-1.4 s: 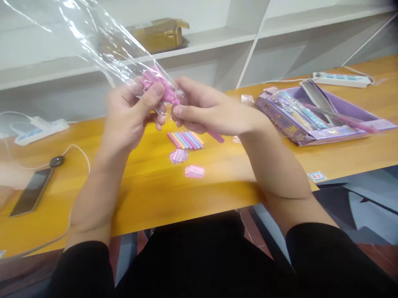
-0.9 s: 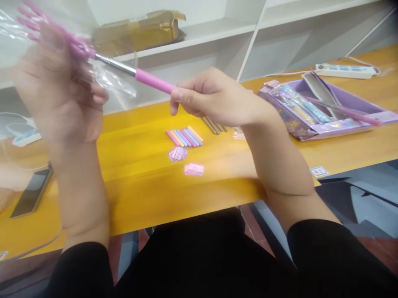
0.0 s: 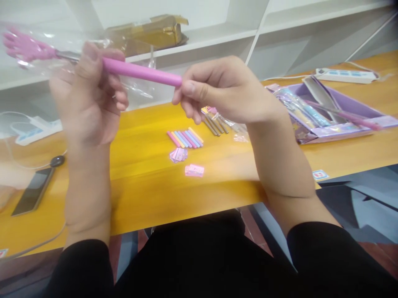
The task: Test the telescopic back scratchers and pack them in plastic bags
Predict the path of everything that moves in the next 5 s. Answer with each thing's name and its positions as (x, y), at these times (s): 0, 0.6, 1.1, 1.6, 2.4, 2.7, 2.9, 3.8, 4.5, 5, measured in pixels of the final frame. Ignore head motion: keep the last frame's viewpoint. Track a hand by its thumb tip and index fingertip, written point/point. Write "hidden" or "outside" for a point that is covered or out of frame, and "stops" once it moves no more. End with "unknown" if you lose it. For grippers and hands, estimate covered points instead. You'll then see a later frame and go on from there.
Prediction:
pink telescopic back scratcher: (96, 62) (79, 65) (85, 66) (125, 77) (156, 78) (154, 73) (161, 65) (149, 60) (140, 61) (142, 49)
clear plastic bag: (78, 60) (74, 64) (83, 65) (125, 77) (153, 73) (152, 69) (159, 62) (144, 55) (138, 58) (141, 49)
left hand: (53, 5)/(117, 61) (152, 71)/(156, 83) (144, 59)/(152, 92) (160, 71)/(151, 104) (186, 106)/(168, 117) (178, 97)/(169, 115) (172, 86)/(176, 110) (184, 109)/(178, 115) (172, 116)/(174, 127) (176, 113)/(179, 120)
right hand: (162, 91)/(176, 106) (153, 86)/(168, 110) (162, 114)/(151, 70) (157, 110)/(166, 113) (162, 105)/(164, 118) (166, 101)/(166, 111) (171, 99)/(173, 104) (169, 102)/(176, 97) (159, 100)/(190, 113) (154, 105)/(178, 122)

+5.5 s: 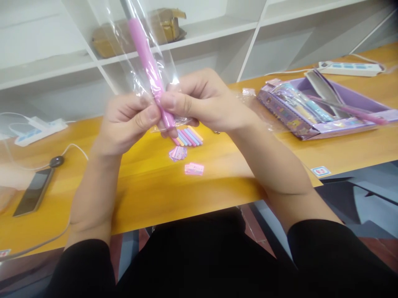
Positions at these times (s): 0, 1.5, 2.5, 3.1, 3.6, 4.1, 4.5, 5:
pink telescopic back scratcher: (135, 29) (149, 71) (153, 174) (153, 174) (154, 174) (156, 172) (159, 167) (158, 167)
clear plastic bag: (135, 31) (149, 69) (151, 165) (152, 166) (152, 165) (153, 164) (156, 160) (155, 160)
purple printed label card: (178, 153) (178, 153) (178, 153) (178, 153) (178, 150) (178, 149) (179, 127) (157, 106)
left hand: (158, 111)/(163, 124) (158, 141)/(163, 152) (162, 129)/(153, 114) (155, 123)/(154, 117) (157, 123)/(153, 115) (162, 116)/(154, 112) (156, 104)/(154, 111) (153, 100)/(156, 106)
right hand: (149, 100)/(166, 130) (165, 135)/(169, 152) (165, 190)/(175, 192) (183, 158)/(174, 147) (184, 149)/(177, 146) (185, 144)/(181, 145) (183, 123)/(168, 119) (155, 100)/(159, 98)

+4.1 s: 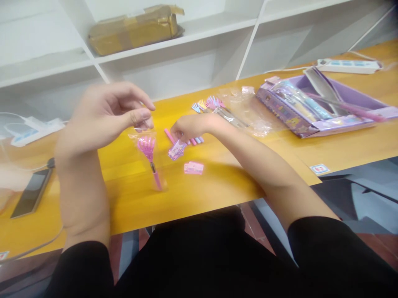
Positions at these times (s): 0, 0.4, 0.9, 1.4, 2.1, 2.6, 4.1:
pink telescopic back scratcher: (155, 171) (158, 167) (158, 167) (162, 167) (160, 169) (161, 170) (166, 169)
clear plastic bag: (152, 164) (155, 160) (155, 160) (159, 160) (156, 162) (158, 163) (164, 163)
purple printed label card: (178, 148) (178, 125) (156, 104) (160, 94) (137, 89) (133, 92) (150, 121)
left hand: (161, 115)/(153, 111) (155, 103)/(153, 110) (151, 98)/(154, 105) (149, 114)/(158, 86) (149, 90)/(148, 104) (146, 90)/(141, 104) (154, 97)/(158, 88)
right hand: (184, 143)/(180, 144) (182, 122)/(167, 118) (154, 98)/(157, 96) (164, 89)/(149, 82) (151, 87)/(153, 75) (148, 91)/(159, 90) (154, 120)/(150, 117)

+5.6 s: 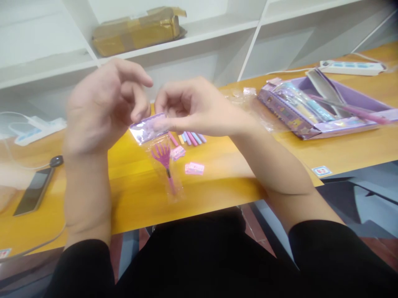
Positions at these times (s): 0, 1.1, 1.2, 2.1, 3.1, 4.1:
purple printed label card: (149, 129) (153, 123) (155, 123) (159, 124) (162, 119) (163, 119)
left hand: (124, 79)/(152, 83) (163, 142)/(156, 125) (163, 141)/(159, 124) (169, 132)/(161, 128) (162, 144)/(160, 114) (162, 126)/(163, 111)
right hand: (145, 139)/(162, 119) (151, 139)/(169, 120) (157, 134)/(170, 117) (161, 129)/(172, 120) (162, 132)/(173, 125) (160, 131)/(174, 125)

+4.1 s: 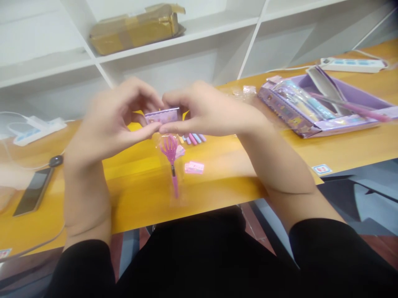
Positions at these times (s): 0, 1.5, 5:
pink telescopic back scratcher: (173, 174) (171, 172) (309, 90)
clear plastic bag: (173, 168) (170, 167) (309, 90)
left hand: (161, 125)/(162, 110) (154, 130)/(147, 120) unknown
right hand: (159, 130)/(174, 124) (168, 158)/(177, 148) (237, 101)/(243, 102)

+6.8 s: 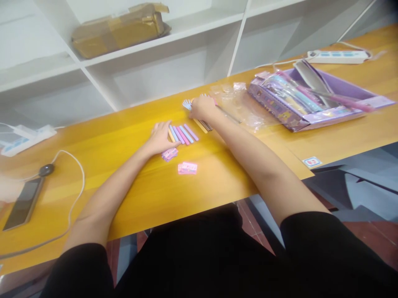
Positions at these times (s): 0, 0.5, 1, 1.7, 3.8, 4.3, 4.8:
metal scratcher rod with blue claw: hidden (201, 100) (226, 30) (202, 2) (188, 17) (180, 51) (177, 79)
light blue handle grip: (170, 134) (160, 114) (127, 101) (99, 103) hidden hidden (99, 116)
left hand: (181, 144)/(172, 121) (159, 119)/(163, 102) (131, 102)/(136, 92) (116, 107)/(102, 71) unknown

